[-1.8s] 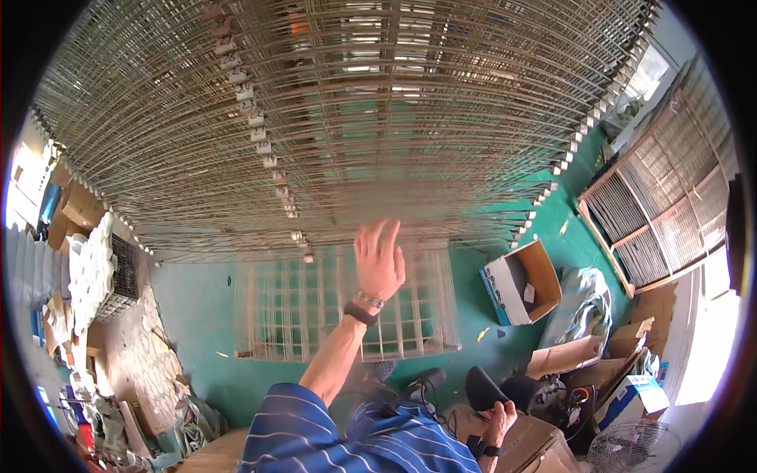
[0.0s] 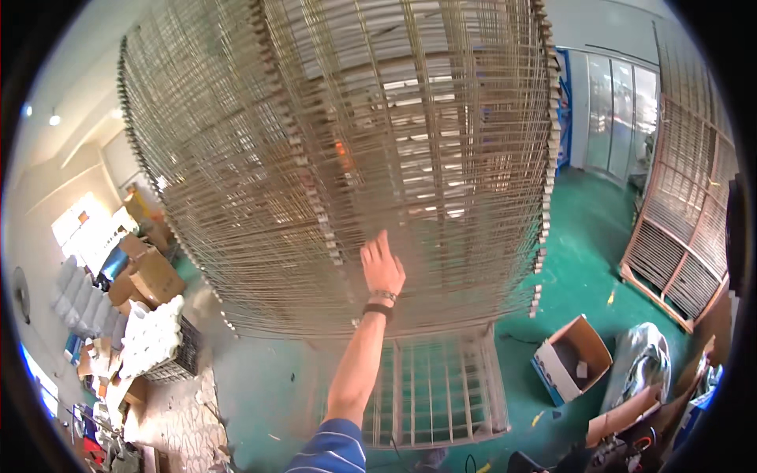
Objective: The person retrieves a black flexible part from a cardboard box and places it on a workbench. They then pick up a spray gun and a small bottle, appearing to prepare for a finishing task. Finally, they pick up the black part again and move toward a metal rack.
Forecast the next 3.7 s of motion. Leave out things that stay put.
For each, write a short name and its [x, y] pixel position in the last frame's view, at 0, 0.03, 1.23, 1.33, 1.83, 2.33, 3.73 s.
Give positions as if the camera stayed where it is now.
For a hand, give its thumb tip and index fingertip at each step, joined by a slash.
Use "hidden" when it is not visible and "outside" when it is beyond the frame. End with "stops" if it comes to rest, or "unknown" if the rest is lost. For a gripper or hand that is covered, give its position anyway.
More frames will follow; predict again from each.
bunch of hinged wire rack trays: [373, 260] [373, 261] [403, 297] [406, 312] [414, 374] [402, 386] [437, 378]
left hand: [393, 257]/[381, 229] [393, 258]/[383, 230] [401, 275]/[388, 266] [404, 289]/[389, 288] [419, 397]/[405, 398] [423, 439]/[413, 439] [392, 263]/[391, 235]
right hand: [537, 470]/outside [536, 472]/outside outside outside outside outside outside

